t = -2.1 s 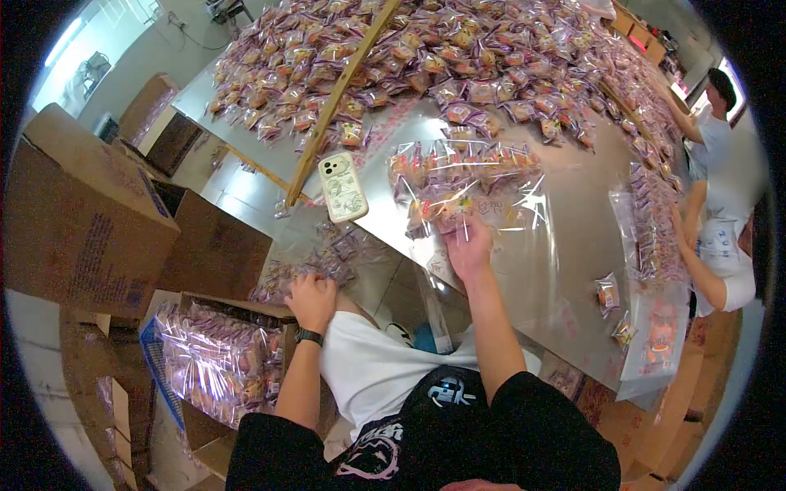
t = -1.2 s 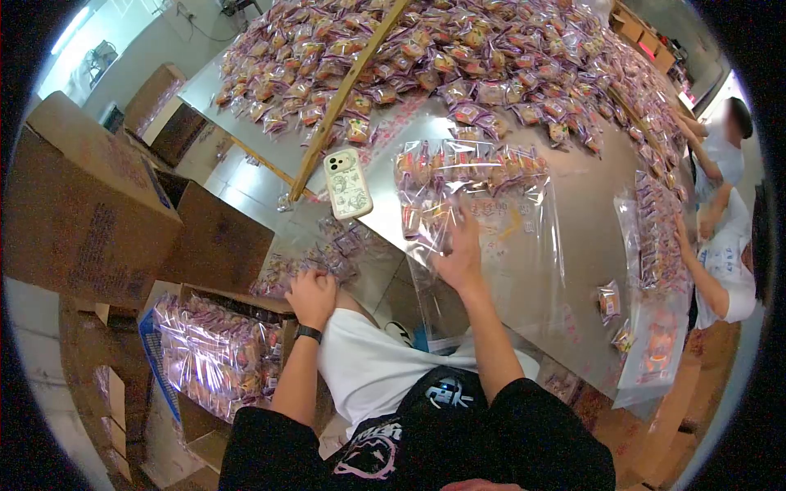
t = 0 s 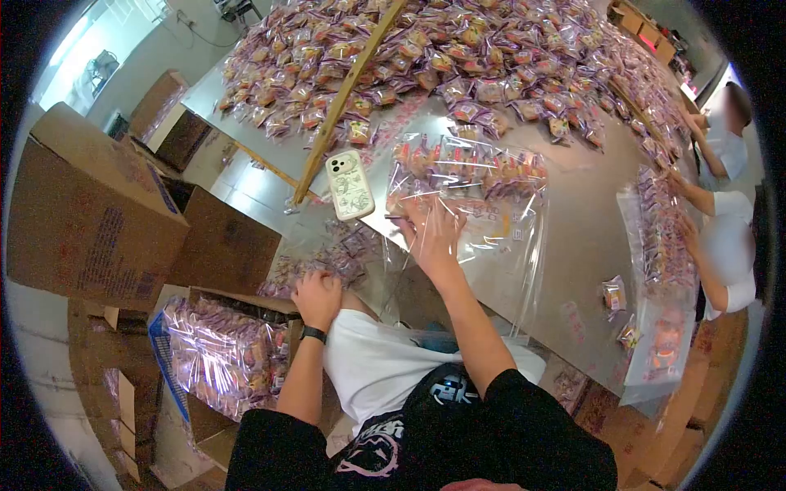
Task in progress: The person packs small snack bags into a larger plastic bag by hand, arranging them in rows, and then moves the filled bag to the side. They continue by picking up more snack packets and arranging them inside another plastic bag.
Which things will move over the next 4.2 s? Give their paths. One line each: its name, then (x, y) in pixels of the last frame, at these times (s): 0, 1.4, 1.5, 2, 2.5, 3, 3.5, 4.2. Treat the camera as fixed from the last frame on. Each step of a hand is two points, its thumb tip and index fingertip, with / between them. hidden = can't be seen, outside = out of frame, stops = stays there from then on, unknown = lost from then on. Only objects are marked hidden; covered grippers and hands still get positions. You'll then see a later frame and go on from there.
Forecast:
bunch of purple-edged snack packets: (476, 117) (476, 117) (476, 117) (476, 117) (463, 101) (480, 87) (486, 82) (593, 65)
left hand: (336, 280)/(327, 276) (335, 283)/(325, 278) (334, 282)/(325, 277) (347, 275)/(336, 269) (340, 275)/(328, 271) (345, 269)/(330, 263) (341, 264)/(330, 265) (334, 273)/(327, 274)
right hand: (403, 223)/(405, 200) (416, 226)/(440, 193) (417, 235)/(442, 201) (510, 202)/(529, 164) (447, 116)/(467, 74) (460, 103)/(470, 79) (484, 96)/(499, 81) (594, 75)/(592, 74)

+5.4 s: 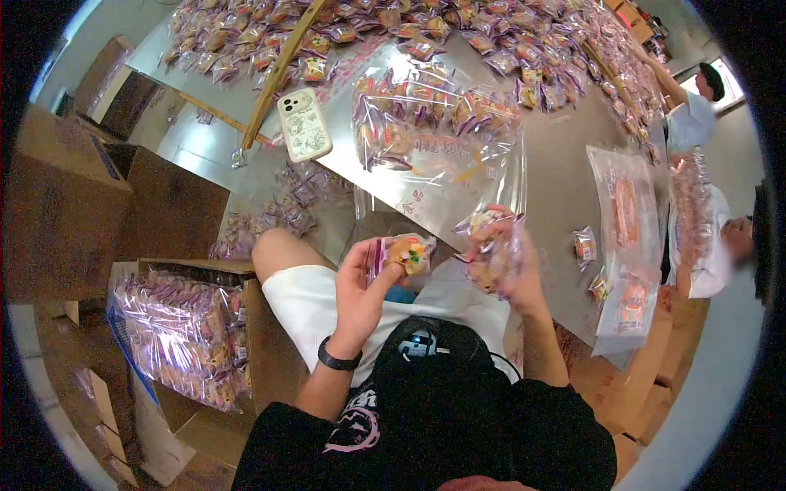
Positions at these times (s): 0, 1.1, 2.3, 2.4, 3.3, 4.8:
bunch of purple-edged snack packets: (473, 250) (465, 265) (469, 259) (469, 261) (434, 279) (461, 253)
left hand: (398, 265)/(393, 240) (425, 260)/(419, 236) (454, 269)/(442, 235) (456, 273)/(441, 237) (429, 268)/(397, 229) (427, 272)/(377, 222)
right hand: (504, 289)/(486, 220) (500, 310)/(482, 231) (489, 273)/(495, 217) (489, 276)/(497, 219) (437, 337)/(462, 291) (498, 261)/(482, 218)

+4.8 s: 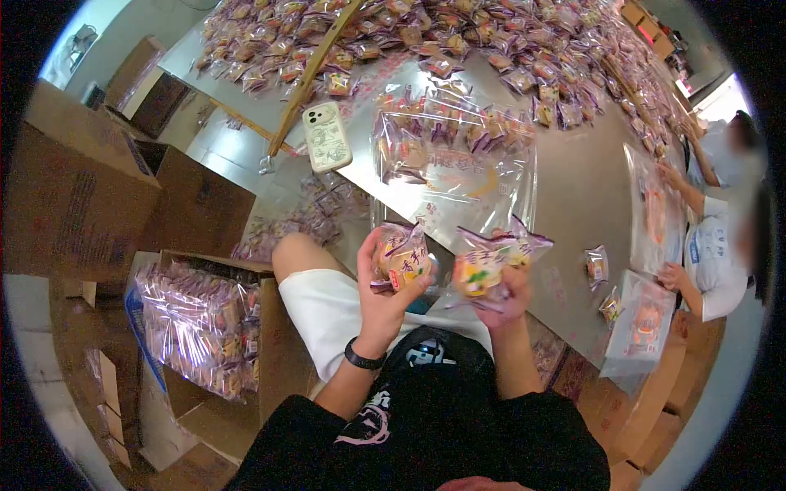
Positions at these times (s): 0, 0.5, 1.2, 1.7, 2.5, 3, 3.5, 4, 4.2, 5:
bunch of purple-edged snack packets: (464, 264) (437, 266) (432, 261) (438, 264) (438, 263) (433, 263) (443, 258) (436, 256) (436, 256) (437, 266)
left hand: (430, 280)/(386, 230) (443, 300)/(395, 226) (441, 287)/(386, 230) (441, 287)/(388, 232) (412, 283)/(396, 236) (395, 266)/(386, 244) (415, 269)/(391, 236) (418, 267)/(393, 240) (419, 266)/(397, 240) (427, 273)/(394, 233)
right hand: (499, 272)/(488, 231) (450, 282)/(480, 242) (481, 267)/(489, 239) (464, 278)/(487, 240) (434, 293)/(444, 262) (424, 297)/(432, 273) (434, 286)/(446, 265) (436, 282)/(447, 270) (441, 278)/(459, 270) (437, 305)/(450, 307)

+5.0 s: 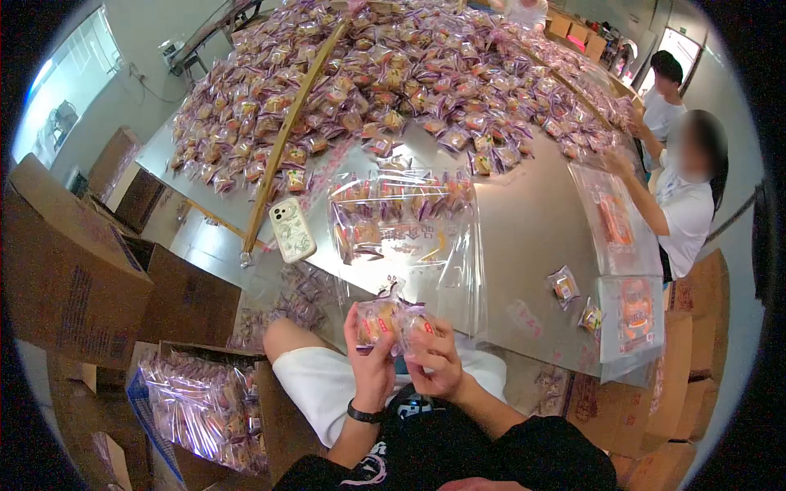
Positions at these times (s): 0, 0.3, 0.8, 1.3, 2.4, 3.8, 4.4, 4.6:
bunch of purple-edged snack packets: (395, 327) (394, 323) (391, 321) (407, 307) (395, 325) (431, 262) (438, 315) (426, 287)
left hand: (388, 334)/(357, 305) (388, 335)/(351, 307) (382, 331)/(350, 310) (403, 336)/(357, 303) (387, 335)/(360, 316) (418, 261)/(395, 238) (404, 243)/(385, 240) (402, 244)/(382, 237)
right hand: (402, 358)/(408, 357) (406, 343)/(435, 327) (400, 354)/(401, 335) (410, 334)/(416, 311) (429, 326)/(433, 302) (480, 292)/(452, 237) (449, 332)/(451, 298) (445, 309)/(446, 276)

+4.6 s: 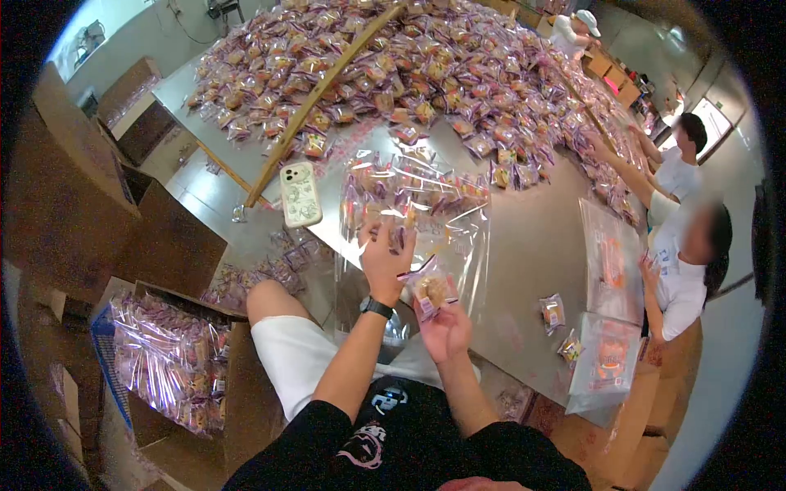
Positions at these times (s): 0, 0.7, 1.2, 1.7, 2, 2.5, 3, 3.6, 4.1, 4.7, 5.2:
bunch of purple-edged snack packets: (427, 282) (429, 276) (440, 245) (430, 229) (429, 224) (422, 217) (424, 219) (423, 220) (425, 219) stops
left hand: (413, 235)/(394, 222) (409, 232)/(389, 214) (409, 226)/(391, 215) (413, 232)/(396, 213) (414, 241)/(397, 223) (394, 239)/(388, 226) (379, 229)/(368, 226) (402, 250)/(381, 229) (416, 245)/(413, 222) (428, 246)/(422, 215) (425, 244)/(428, 213)
right hand: (443, 309)/(448, 276) (445, 299)/(449, 256) (449, 274)/(481, 254) (426, 243)/(450, 229) (438, 230)/(457, 215) (414, 244)/(442, 220) (413, 240)/(439, 223) (438, 241)/(459, 221) (438, 240)/(453, 221) (437, 247)/(460, 220) (442, 236)/(458, 220)

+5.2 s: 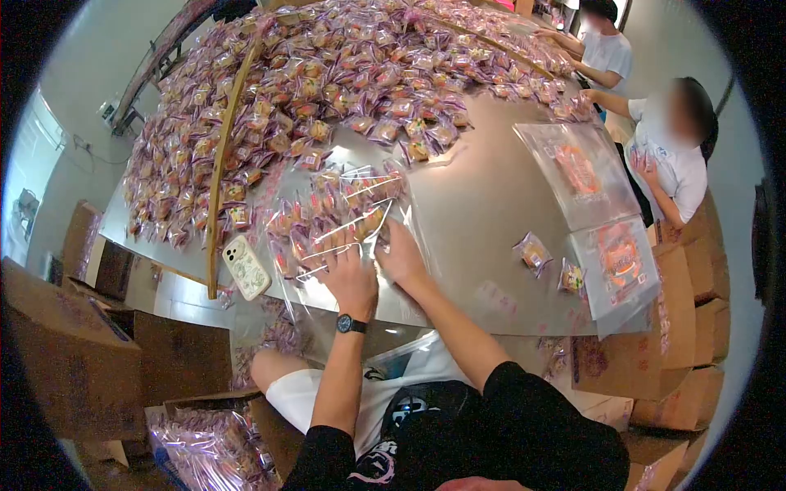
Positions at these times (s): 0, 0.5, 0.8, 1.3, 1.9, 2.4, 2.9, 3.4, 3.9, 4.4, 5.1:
bunch of purple-edged snack packets: (421, 146) (421, 146) (421, 146) (424, 139) (426, 119) (426, 117) (427, 118) (447, 141) (476, 151) (441, 210) (373, 323)
left hand: (364, 258)/(350, 230) (405, 345)/(376, 320) (321, 398)/(296, 389) (313, 391)/(291, 381) (301, 379)/(291, 374) (302, 373)/(292, 371) (302, 374)/(293, 373) (304, 374)/(295, 373) (306, 377)/(300, 377) (297, 377)/(292, 375) (357, 343)/(339, 306)
right hand: (378, 241)/(385, 219) (401, 310)/(395, 290) (458, 204)/(473, 167) (404, 153)/(417, 114) (402, 129)/(403, 95) (405, 126)/(407, 99) (411, 126)/(421, 105) (438, 138)/(460, 126) (485, 127)/(475, 124) (448, 192)/(426, 176) (396, 358)/(381, 304)

